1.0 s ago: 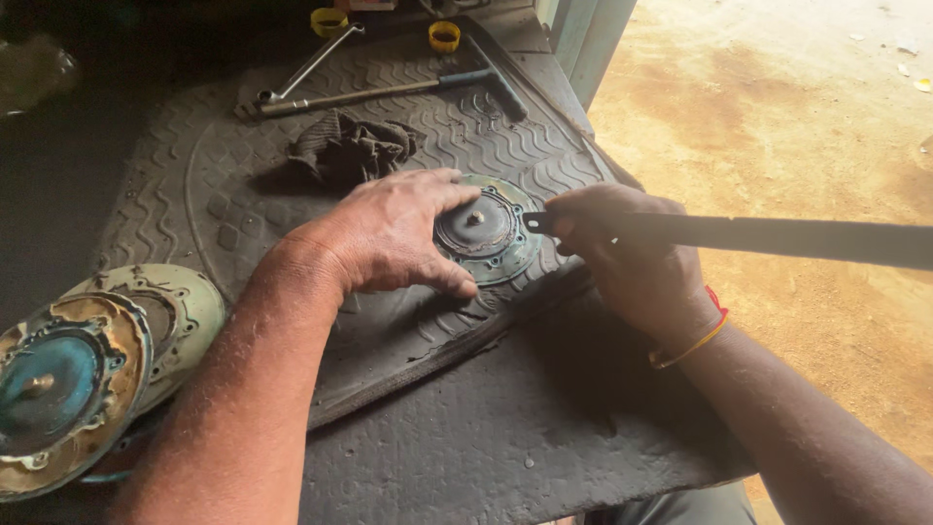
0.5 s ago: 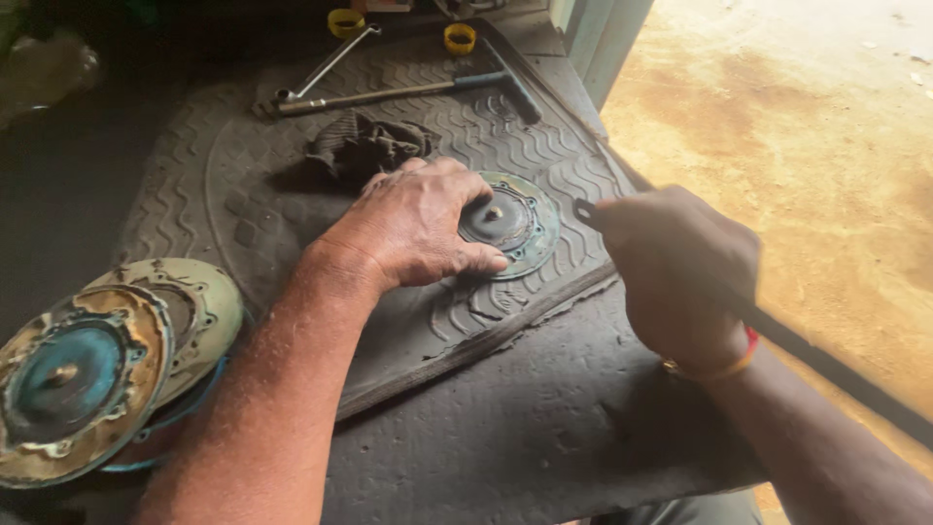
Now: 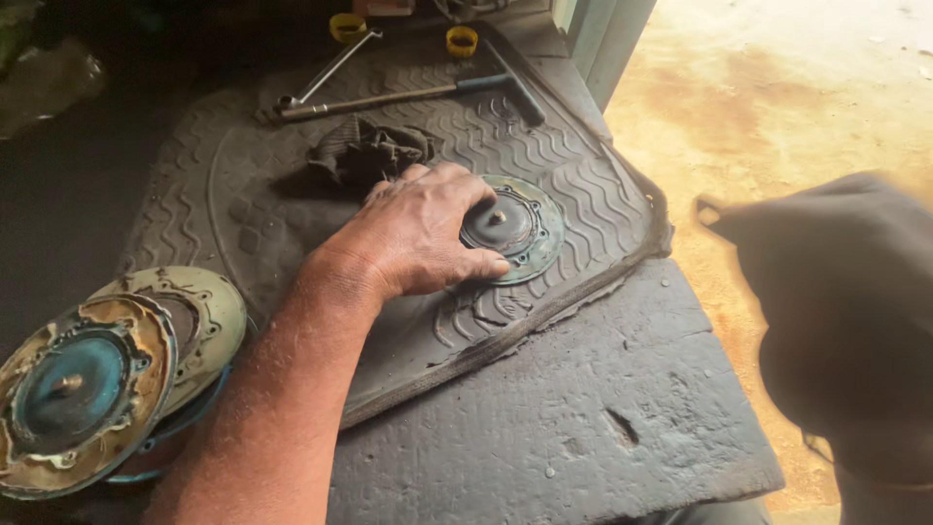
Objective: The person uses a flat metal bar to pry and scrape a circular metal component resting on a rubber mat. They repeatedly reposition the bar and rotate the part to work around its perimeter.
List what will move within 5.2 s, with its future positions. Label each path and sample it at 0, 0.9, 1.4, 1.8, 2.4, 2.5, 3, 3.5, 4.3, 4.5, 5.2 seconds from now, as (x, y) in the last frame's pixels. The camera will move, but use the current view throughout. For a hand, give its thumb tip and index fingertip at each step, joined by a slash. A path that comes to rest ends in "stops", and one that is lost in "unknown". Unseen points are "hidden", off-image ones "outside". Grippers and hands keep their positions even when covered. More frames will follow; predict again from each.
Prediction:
flat dark metal bar: (707, 210) (725, 218) (762, 213) (749, 209) (736, 225) (730, 226) (730, 226) (732, 226) (766, 216) (771, 215) (753, 183)
left hand: (503, 270)/(487, 196) (507, 270)/(491, 195) (505, 276)/(507, 195) (501, 288)/(508, 200) (502, 285)/(505, 200) (503, 285)/(507, 199) (500, 284)/(504, 199) (502, 281)/(503, 198) (500, 203)/(481, 198) (496, 204)/(477, 195) (517, 276)/(505, 188)
right hand: (726, 242)/(707, 223) (762, 257)/(729, 221) (611, 229)/(603, 218) (589, 237)/(581, 228) (579, 245)/(572, 234) (580, 244)/(574, 234) (583, 243)/(574, 232) (576, 243)/(567, 232) (618, 214)/(607, 203) (612, 212)/(607, 206) (596, 207)/(590, 199)

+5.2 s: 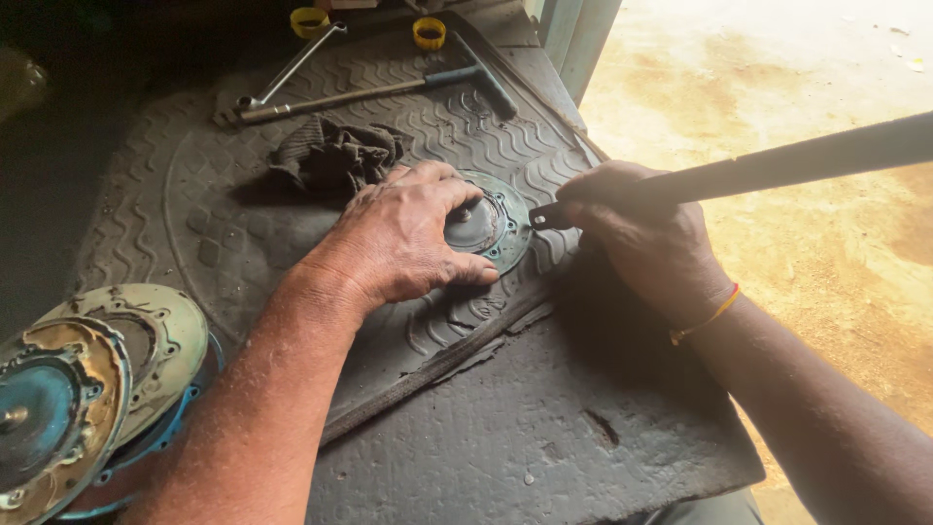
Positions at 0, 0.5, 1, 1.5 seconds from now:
right hand: (573, 205)/(567, 196) (562, 210)/(557, 204) (565, 214)/(557, 206) (561, 224)/(551, 215)

